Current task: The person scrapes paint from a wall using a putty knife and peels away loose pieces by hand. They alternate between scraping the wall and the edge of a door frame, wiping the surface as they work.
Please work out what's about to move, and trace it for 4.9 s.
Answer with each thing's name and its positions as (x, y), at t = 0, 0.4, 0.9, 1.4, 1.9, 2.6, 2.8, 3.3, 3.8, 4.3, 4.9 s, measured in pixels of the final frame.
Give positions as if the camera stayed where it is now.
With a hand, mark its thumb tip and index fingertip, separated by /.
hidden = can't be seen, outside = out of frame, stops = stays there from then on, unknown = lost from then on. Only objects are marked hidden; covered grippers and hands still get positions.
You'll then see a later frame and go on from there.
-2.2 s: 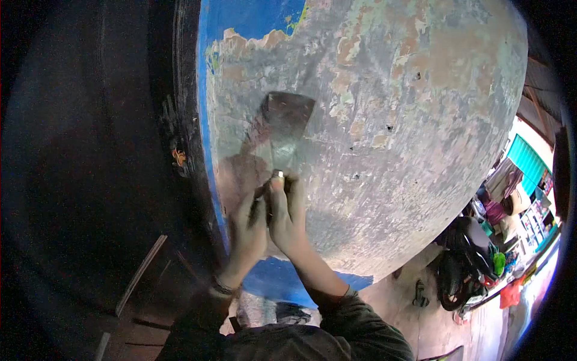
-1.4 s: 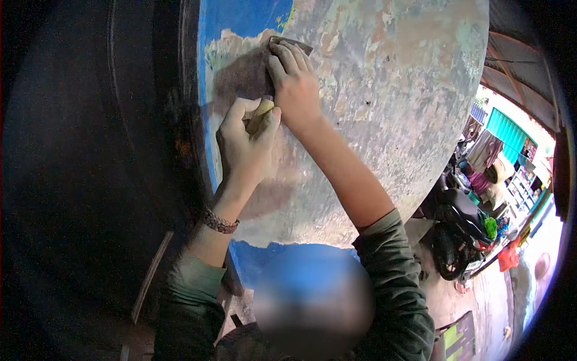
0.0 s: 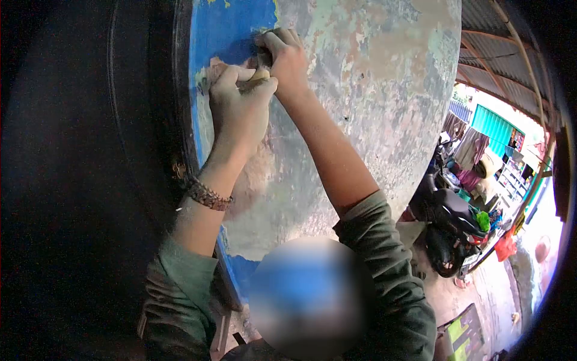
putty knife with wooden handle: (264, 60) (273, 71) (272, 24) (277, 47) (275, 20) outside (286, 15) (258, 227) (253, 287) (351, 217) (279, 62)
left hand: (272, 82)/(261, 84) (278, 88)/(268, 88) (282, 42)/(273, 46) (286, 57)/(275, 59) (286, 31)/(278, 39) (290, 10)/(281, 16) (295, 24)/(286, 27) (262, 237)/(259, 246) (259, 302)/(266, 299) (343, 273)/(323, 250) (302, 87)/(278, 60)
right hand: (262, 53)/(261, 42) (266, 55)/(265, 45) (269, 20)/(268, 10) (269, 30)/(270, 18) (268, 15)/(271, 3) outside (280, 1)/outside (258, 216)/(255, 204) (260, 303)/(255, 299) (373, 233)/(364, 220) (295, 67)/(296, 65)

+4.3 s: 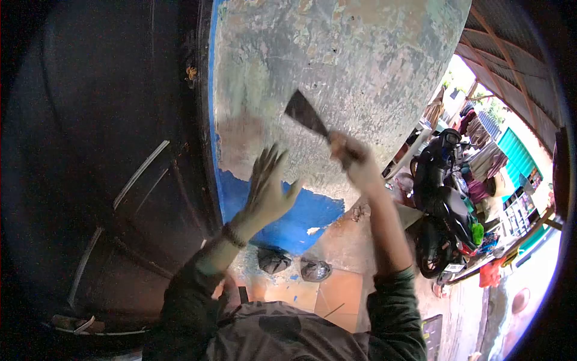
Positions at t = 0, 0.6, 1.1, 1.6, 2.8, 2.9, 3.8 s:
putty knife with wooden handle: (317, 125) outside outside (290, 2) outside outside outside
left hand: (299, 178)/(284, 147) (295, 17)/outside (292, 14)/outside (286, 17)/(284, 6) outside outside outside
right hand: (336, 147)/(330, 133) outside (293, 1)/outside (284, 3)/(291, 0) outside outside outside

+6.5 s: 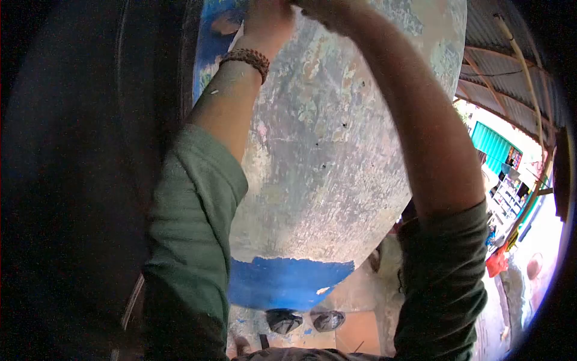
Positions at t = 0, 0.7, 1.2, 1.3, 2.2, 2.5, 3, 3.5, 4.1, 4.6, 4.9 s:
putty knife with wooden handle: (290, 3) outside (312, 11) outside outside outside outside (273, 16) (281, 27) (290, 9) (263, 8)
left hand: (296, 4)/(293, 1) (289, 6)/(287, 1) (300, 19)/(297, 16) (286, 12)/(285, 9) (277, 7)/(270, 5) (285, 8)/(283, 7) (284, 10)/(282, 5) (274, 31)/(268, 19) (282, 38)/(273, 24) (290, 24)/(285, 12) (273, 21)/(269, 16)
right hand: (317, 13)/(317, 5) (305, 7)/(313, 3) (335, 20)/(336, 22) (298, 5)/(304, 6) outside outside/(306, 0) outside (281, 16)/(285, 12) (286, 28)/(292, 28) (299, 5)/outside (283, 8)/(287, 5)

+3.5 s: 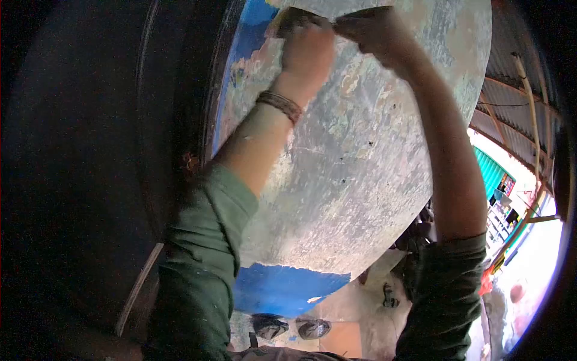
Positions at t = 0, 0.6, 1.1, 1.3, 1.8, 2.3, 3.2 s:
putty knife with wooden handle: (326, 23) (332, 37) (343, 20) (316, 13) (336, 11) (309, 5) (310, 1)
left hand: (322, 39)/(318, 24) (329, 48)/(322, 31) (339, 35)/(336, 21) (323, 28)/(318, 22) (331, 23)/(326, 15) (304, 15)/(300, 12) (312, 11)/(303, 5)
right hand: (340, 27)/(341, 23) (343, 41)/(345, 41) (356, 20)/(352, 13) (340, 18)/(341, 16) (344, 17)/(349, 15) (316, 0)/(322, 6) outside

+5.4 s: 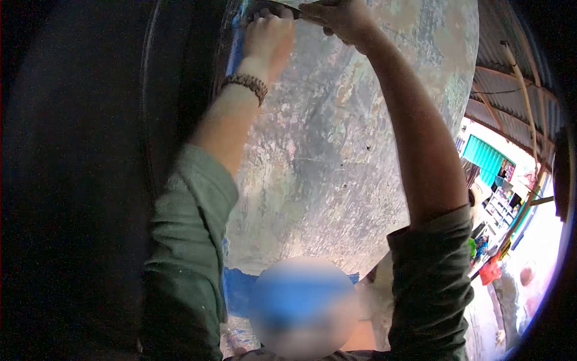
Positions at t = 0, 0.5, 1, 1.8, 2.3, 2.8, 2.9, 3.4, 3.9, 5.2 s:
putty knife with wooden handle: (291, 12) (318, 93) (300, 72) (290, 87) (287, 81) (270, 142) (254, 160) (239, 175) (245, 129) (235, 96)
left hand: (287, 27)/(284, 19) (314, 103)/(308, 79) (295, 85)/(286, 65) (279, 94)/(276, 80) (276, 89)/(273, 73) (263, 139)/(273, 118) (252, 167)/(260, 148) (232, 192)/(239, 203) (238, 147)/(239, 147) (226, 102)/(222, 115)
right hand: (306, 11)/(313, 16) (338, 99)/(334, 95) (305, 70)/(309, 67) (297, 87)/(301, 84) (294, 82)/(300, 77) (274, 154)/(274, 152) (261, 173)/(259, 168) (247, 186)/(249, 176) (240, 120)/(240, 99) (234, 79)/(236, 71)

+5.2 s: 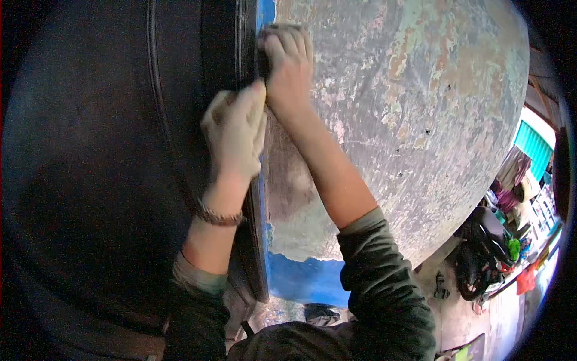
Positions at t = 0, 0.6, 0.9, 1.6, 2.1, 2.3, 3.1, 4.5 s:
putty knife with wooden handle: (265, 72) (264, 52) (268, 52) (271, 54) (269, 30) (272, 43) (270, 10) (275, 211)
left hand: (253, 81)/(250, 96) (255, 60)/(254, 72) (265, 66)/(252, 84) (261, 58)/(254, 76) (268, 41)/(260, 56) (264, 47)/(258, 63) (267, 5)/(263, 21) (271, 222)/(266, 230)
right hand: (262, 54)/(264, 45) (263, 36)/(265, 29) (266, 40)/(267, 35) (266, 33)/(269, 25) (267, 19)/(268, 11) (267, 24)/(268, 16) outside (273, 199)/(269, 186)

